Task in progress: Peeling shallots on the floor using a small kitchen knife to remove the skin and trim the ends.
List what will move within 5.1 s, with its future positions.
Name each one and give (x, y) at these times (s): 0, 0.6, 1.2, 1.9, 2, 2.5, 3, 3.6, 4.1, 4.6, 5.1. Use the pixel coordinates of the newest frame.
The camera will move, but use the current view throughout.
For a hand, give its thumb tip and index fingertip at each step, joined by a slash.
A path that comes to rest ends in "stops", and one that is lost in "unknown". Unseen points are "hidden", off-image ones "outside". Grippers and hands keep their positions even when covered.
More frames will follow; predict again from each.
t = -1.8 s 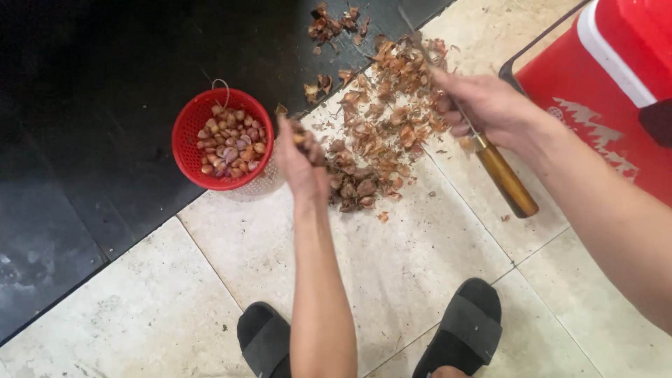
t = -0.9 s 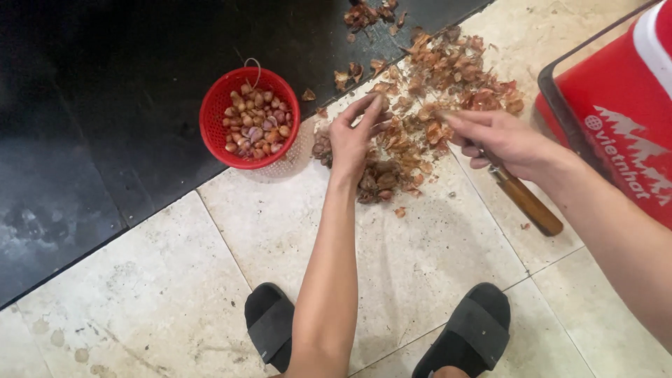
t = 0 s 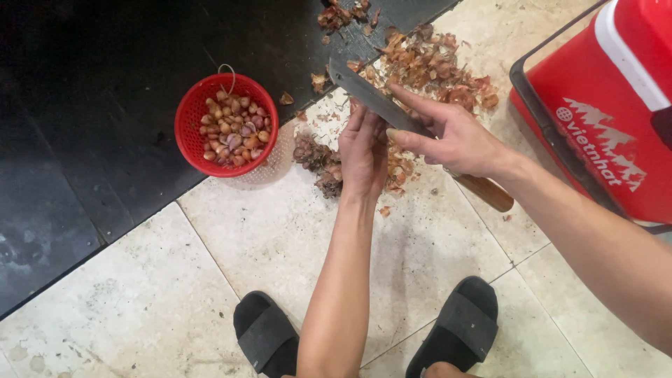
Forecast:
wooden-handled kitchen knife: (418, 131) (417, 129) (420, 122) (437, 120) (431, 123) (428, 129) (431, 116) (461, 109) (431, 137) (472, 109) (455, 130)
small shallot: (365, 106) (368, 114) (379, 94) (371, 96) (373, 99) (380, 102) (397, 102) (378, 100) (385, 106) (378, 114) (235, 117)
left hand: (371, 110)/(377, 94) (366, 110)/(375, 101) (362, 102)/(367, 82) (370, 108)/(365, 84) (371, 109)/(366, 90) (373, 116)/(376, 97) (384, 111)/(380, 80) (376, 113)/(365, 82) (373, 108)/(384, 101) (366, 118)/(373, 106) (252, 114)/(239, 104)
right hand: (398, 142)/(394, 81) (399, 144)/(391, 92) (421, 116)/(394, 87) (427, 103)/(415, 62) (422, 113)/(414, 63) (431, 111)/(407, 119) (433, 102)/(403, 86) (451, 81)/(428, 66) (409, 127)/(392, 99) (448, 74)/(439, 51) (436, 102)/(424, 107)

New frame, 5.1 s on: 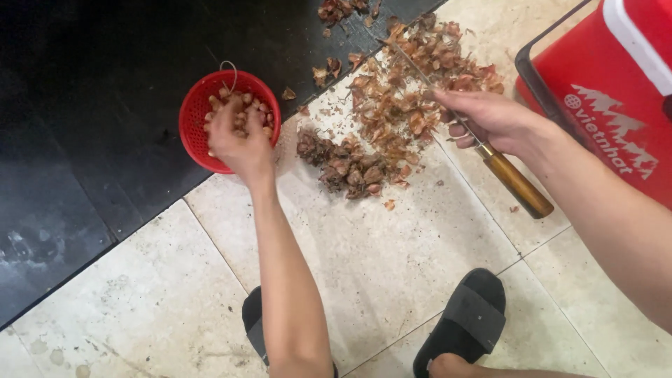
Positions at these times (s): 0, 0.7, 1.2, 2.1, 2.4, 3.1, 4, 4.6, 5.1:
wooden-handled kitchen knife: (459, 121) (448, 135) (430, 131) (449, 122) (450, 134) (424, 132) (416, 129) (429, 132) (426, 116)
small shallot: hidden (351, 112) (383, 101) (383, 117) (379, 119) (379, 106) (366, 108) (381, 91) (382, 80)
left hand: (254, 110)/(241, 100) (351, 112)/(348, 103) (369, 105)/(379, 92) (377, 118)/(380, 108) (375, 118)/(378, 109) (377, 110)/(378, 96) (367, 108)/(372, 97) (379, 104)/(377, 90) (364, 92)/(369, 74)
right hand: (439, 92)/(428, 98) (423, 110)/(411, 118) (413, 114)/(397, 81) (441, 90)/(411, 94) (436, 102)/(427, 113) (402, 132)/(397, 86) (398, 140)/(391, 94) (416, 119)/(393, 87) (424, 108)/(400, 81)

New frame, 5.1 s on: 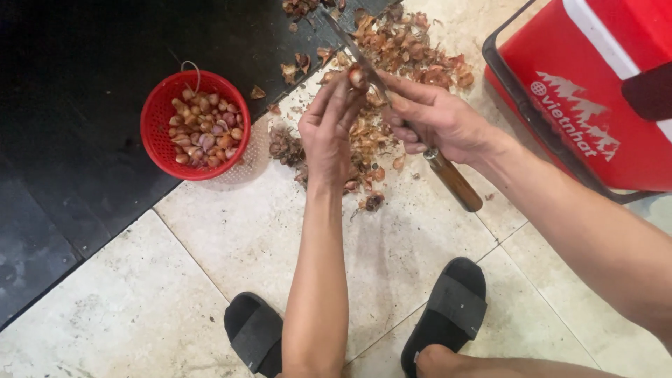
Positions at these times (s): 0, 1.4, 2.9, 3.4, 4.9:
wooden-handled kitchen knife: (402, 113) (409, 130) (429, 121) (414, 134) (397, 134)
small shallot: (356, 77) (369, 92) hidden hidden hidden
small shallot with dark roots: (373, 201) (373, 201) (380, 187) (362, 101) (351, 110)
left hand: (338, 90)/(342, 71) (357, 101)/(366, 90) (378, 197)/(383, 189) (365, 109)/(357, 88) (348, 105)/(352, 90)
right hand: (399, 105)/(374, 78) (394, 111)/(373, 84) (404, 95)/(411, 74) (412, 109)/(394, 114) (372, 136)/(366, 84)

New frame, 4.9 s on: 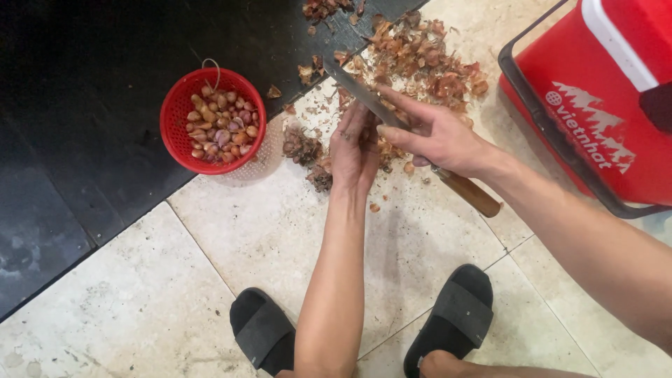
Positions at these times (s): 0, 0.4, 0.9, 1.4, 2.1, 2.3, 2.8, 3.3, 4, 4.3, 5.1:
wooden-handled kitchen knife: (410, 136) (405, 130) (403, 132) (403, 134) (410, 124) (413, 122) (424, 130) (418, 140) (459, 106) (452, 132) (437, 138)
small shallot with dark roots: (364, 111) (362, 111) (357, 102) (358, 108) (363, 91) (377, 91) (360, 95) (375, 96) (342, 116) (225, 129) hidden
left hand: (360, 107)/(365, 93) (360, 109)/(361, 93) (357, 104)/(358, 87) (355, 107)/(359, 92) (356, 101)/(353, 79) (358, 96)/(367, 87) (353, 100)/(350, 79) (368, 103)/(367, 82) (333, 116)/(345, 110) (216, 124)/(238, 124) (355, 114)/(360, 107)
right hand: (385, 137)/(380, 86) (385, 137)/(379, 87) (385, 135)/(375, 86) (385, 140)/(376, 89) (410, 113)/(381, 93) (409, 115)/(384, 86) (406, 105)/(391, 77) (402, 120)/(384, 81) (433, 69)/(423, 50) (424, 103)/(418, 87) (412, 109)/(409, 92)

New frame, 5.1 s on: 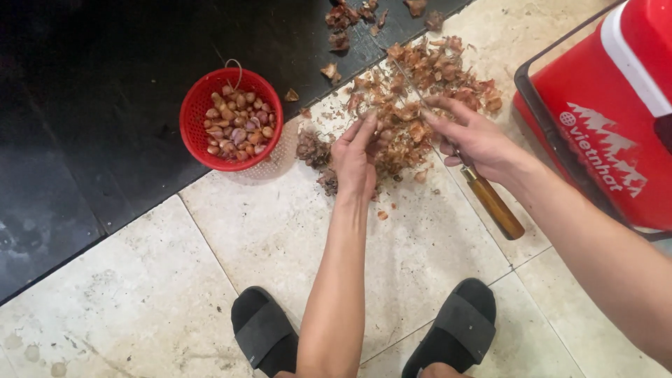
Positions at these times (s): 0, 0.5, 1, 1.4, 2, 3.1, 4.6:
wooden-handled kitchen knife: (450, 149) (430, 150) (428, 146) (428, 145) (432, 138) (458, 136) (463, 135)
small shallot: (373, 124) (381, 110) (385, 112) (384, 110) (389, 104) (386, 105) (217, 129)
left hand: (370, 121)/(375, 115) (372, 112)/(378, 100) (382, 113)/(383, 98) (383, 110)/(385, 96) (391, 111)/(387, 92) (378, 107)/(380, 92) (228, 114)/(199, 110)
right hand: (428, 119)/(425, 104) (411, 139)/(404, 97) (406, 140)/(403, 93) (405, 139)/(404, 90) (413, 134)/(409, 89) (457, 106)/(432, 96) (439, 110)/(445, 101)

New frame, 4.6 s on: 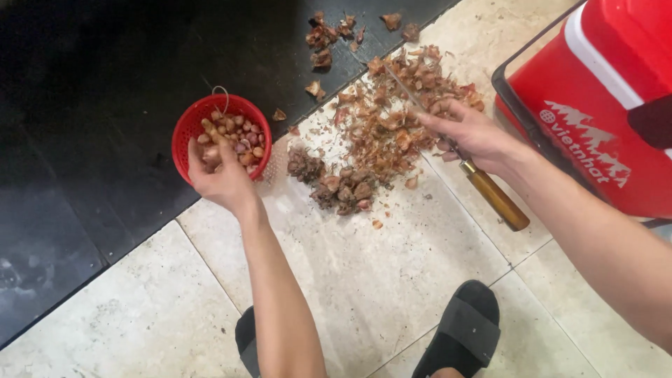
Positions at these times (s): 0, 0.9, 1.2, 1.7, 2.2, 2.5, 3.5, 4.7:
wooden-handled kitchen knife: (447, 142) (438, 165) (435, 185) (442, 168) (409, 163) (404, 161) (411, 147) (414, 149)
small shallot: hidden hidden hidden (376, 172) (366, 136) (365, 138) (374, 127) (377, 121)
left hand: (221, 140)/(194, 137) (379, 168)/(366, 160) (359, 185)/(352, 166) (371, 184)/(372, 181) (361, 134)/(365, 125) (361, 133)/(363, 119) (358, 123)/(368, 117) (372, 125)/(378, 118)
right hand: (421, 119)/(428, 110) (410, 145)/(412, 123) (399, 170)/(405, 150) (408, 150)/(413, 127) (387, 162)/(382, 117) (383, 162)/(379, 117) (411, 133)/(387, 117) (404, 143)/(388, 111)

